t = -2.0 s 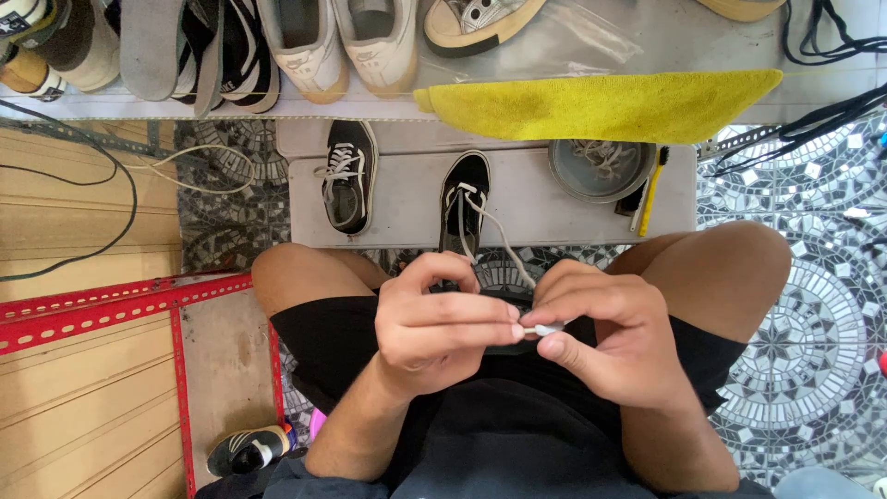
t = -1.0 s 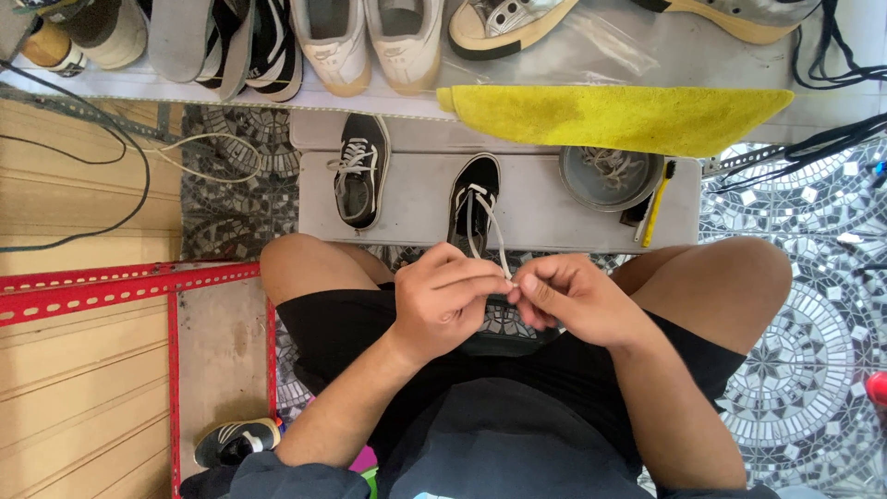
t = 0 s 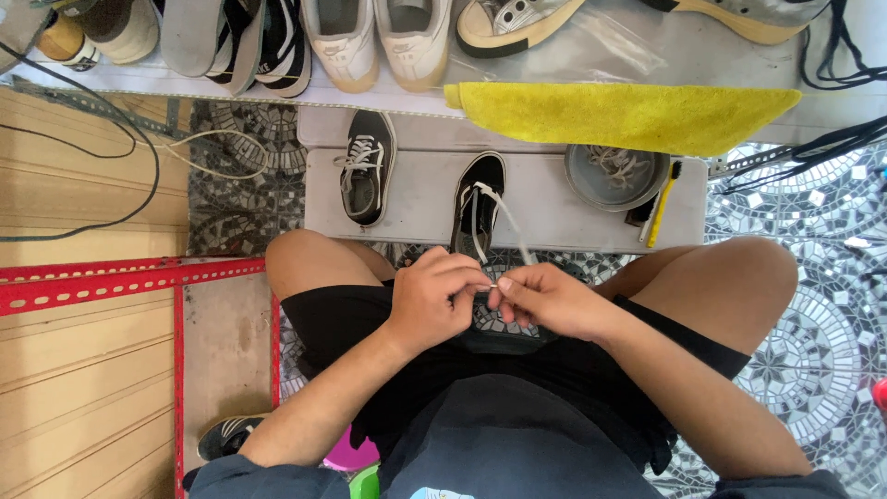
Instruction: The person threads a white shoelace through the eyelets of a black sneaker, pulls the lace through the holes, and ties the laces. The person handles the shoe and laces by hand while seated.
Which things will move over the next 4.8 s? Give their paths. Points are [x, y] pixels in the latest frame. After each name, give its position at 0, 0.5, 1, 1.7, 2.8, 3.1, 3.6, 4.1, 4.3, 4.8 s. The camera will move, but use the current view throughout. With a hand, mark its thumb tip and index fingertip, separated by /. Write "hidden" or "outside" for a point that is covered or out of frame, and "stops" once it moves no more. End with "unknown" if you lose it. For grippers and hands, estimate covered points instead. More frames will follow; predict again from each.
white shoelace: [514, 233] [549, 216] [502, 233] [506, 231] [492, 230] [505, 240] [489, 207] [470, 190] [464, 176] [487, 155]
left hand: [479, 274]/[486, 286] [486, 288]/[486, 291] [489, 270]/[486, 280] [491, 270]/[491, 270] [495, 261]/[494, 260] [481, 234]/[482, 238] [432, 238]/[423, 237] [423, 179]/[415, 219] [404, 175]/[385, 227] [395, 150]/[373, 196]
right hand: [500, 280]/[495, 308] [509, 303]/[503, 291] [497, 277]/[495, 306] [502, 284]/[502, 276] [506, 264]/[504, 267] [520, 260]/[520, 258] [535, 200]/[539, 194] [478, 202]/[485, 185] [484, 191]/[485, 185] [511, 154]/[504, 142]

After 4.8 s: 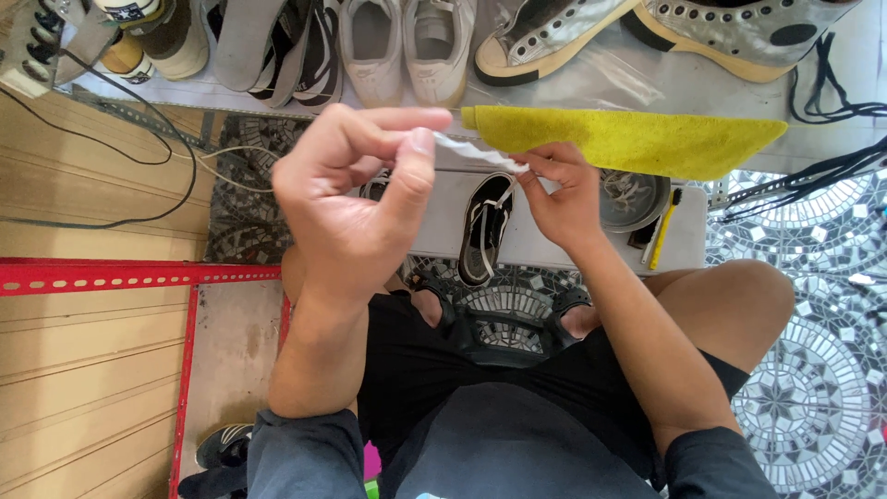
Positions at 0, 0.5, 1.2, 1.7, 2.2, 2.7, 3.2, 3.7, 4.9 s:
white shoelace: [496, 159] [530, 176] [568, 166] [554, 217] [564, 218] [561, 242] [552, 301] [552, 272] [548, 263]
left hand: [422, 134]/[401, 171] [444, 139]/[450, 158] [530, 194]/[529, 148] [562, 229]/[568, 211] [557, 221]/[558, 211] [565, 257]/[563, 227] [551, 312]/[553, 302] [541, 269]/[540, 270] [554, 254]/[548, 264]
right hand: [519, 168]/[512, 157] [542, 132]/[537, 123] [572, 172]/[559, 178] [550, 228]/[544, 219] [548, 231]/[554, 217] [560, 252]/[560, 249] [554, 294]/[549, 309] [546, 284]/[535, 271] [546, 263]/[550, 265]

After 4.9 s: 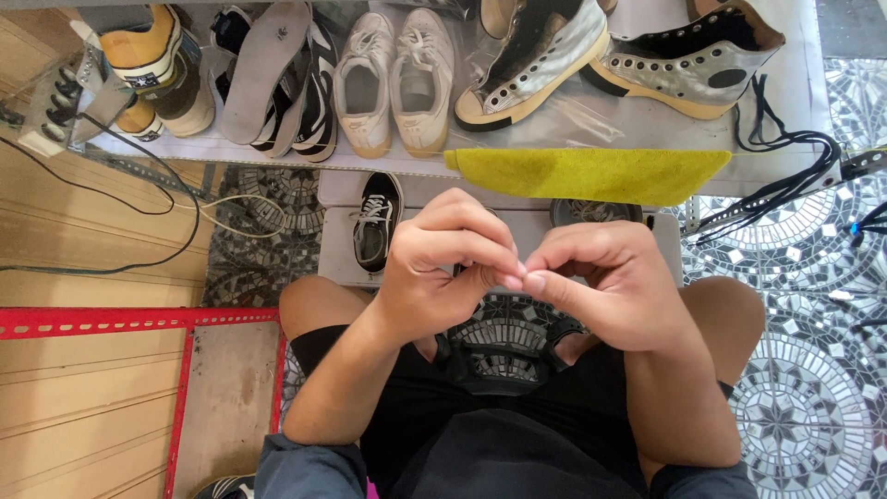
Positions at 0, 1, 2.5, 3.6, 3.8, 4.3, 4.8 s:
white shoelace: [524, 277] [514, 247] [519, 272] [510, 267] [506, 264] [498, 257] [483, 255]
left hand: [526, 268]/[522, 277] [516, 268]/[509, 250] [510, 255]/[516, 266] [501, 257]/[498, 270] [490, 258]/[493, 267] [491, 247]/[493, 257] [484, 289]/[481, 292]
right hand: [523, 279]/[527, 281] [521, 249]/[533, 243] [532, 277]/[533, 285] [526, 260]/[521, 265] [523, 261]/[519, 262] [508, 256]/[509, 254] [496, 286]/[493, 289]

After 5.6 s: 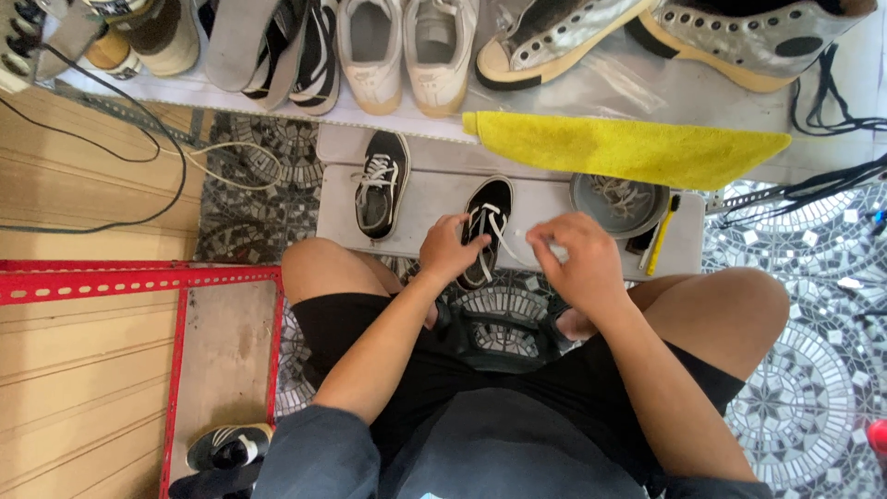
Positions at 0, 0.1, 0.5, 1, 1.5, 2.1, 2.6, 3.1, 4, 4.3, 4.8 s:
white shoelace: [502, 238] [500, 234] [483, 239] [484, 241] [487, 210] [486, 210] [485, 210] [487, 211] [485, 239] stops
left hand: [493, 236]/[467, 217] [487, 229]/[469, 213] [475, 216]/[474, 215] [465, 214]/[469, 216] [466, 213]/[476, 208] [464, 214]/[475, 209] [469, 214]/[475, 211] stops
right hand: [531, 236]/[533, 236] [530, 219]/[533, 220] [492, 211]/[493, 213] [489, 221]/[489, 223] [480, 220]/[480, 222] [488, 219]/[488, 220] [486, 216]/[486, 218] [483, 217]/[483, 219] [481, 217]/[479, 220] [484, 217]/[485, 220] [486, 215]/[487, 218]

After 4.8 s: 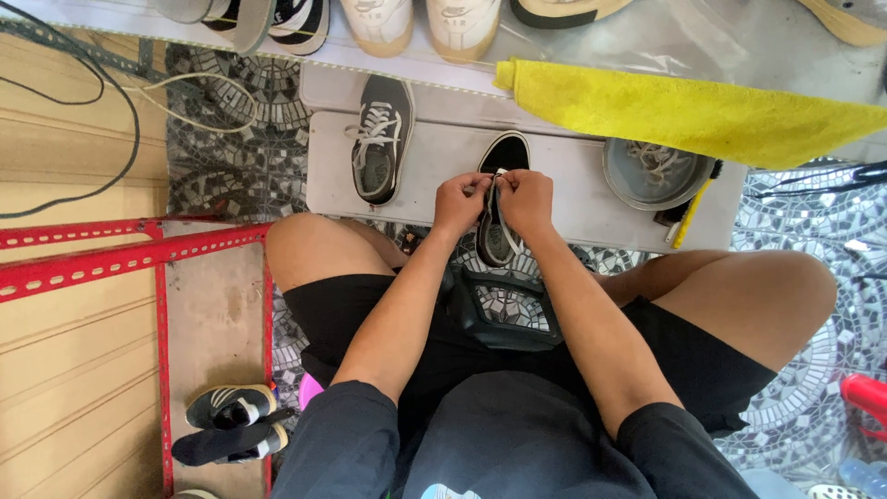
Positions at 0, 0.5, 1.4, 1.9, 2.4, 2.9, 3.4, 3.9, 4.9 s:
white shoelace: [502, 211] [496, 177] [504, 196] [501, 172] [504, 200] [504, 203] [503, 200] [508, 201] [505, 194]
left hand: [485, 179]/[489, 178] [490, 177]/[489, 176] [493, 177]/[490, 176] [495, 175]/[491, 172] [494, 169]/[495, 166] [490, 169]/[490, 166] [489, 166]/[491, 167] [495, 165]/[493, 167] [500, 164]/[495, 168]

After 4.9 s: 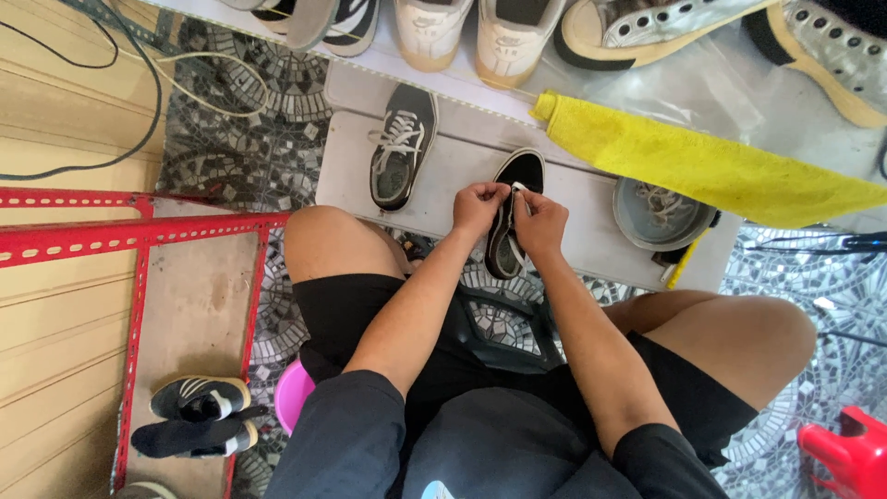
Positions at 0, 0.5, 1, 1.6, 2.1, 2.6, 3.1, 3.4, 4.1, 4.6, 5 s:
black sneaker with white sole: [513, 212] [509, 211] [509, 210] [515, 203] [549, 207] [611, 307] [703, 434] [724, 467] outside outside [695, 475]
white shoelace: [514, 215] [515, 192] [511, 195] [521, 189] [559, 200] [629, 340] outside outside outside outside outside
left hand: [512, 185]/[505, 188] [511, 186]/[505, 188] [505, 188]/[503, 188] [520, 193]/[516, 183] [537, 232]/[557, 209] [625, 413]/[640, 412] outside outside outside outside outside
right hand: [519, 195]/[519, 194] [516, 194]/[515, 195] [512, 192]/[510, 194] [519, 188]/[518, 187] [555, 204]/[550, 199] [606, 331]/[584, 335] [675, 492]/[636, 465] outside/[648, 488] outside outside outside

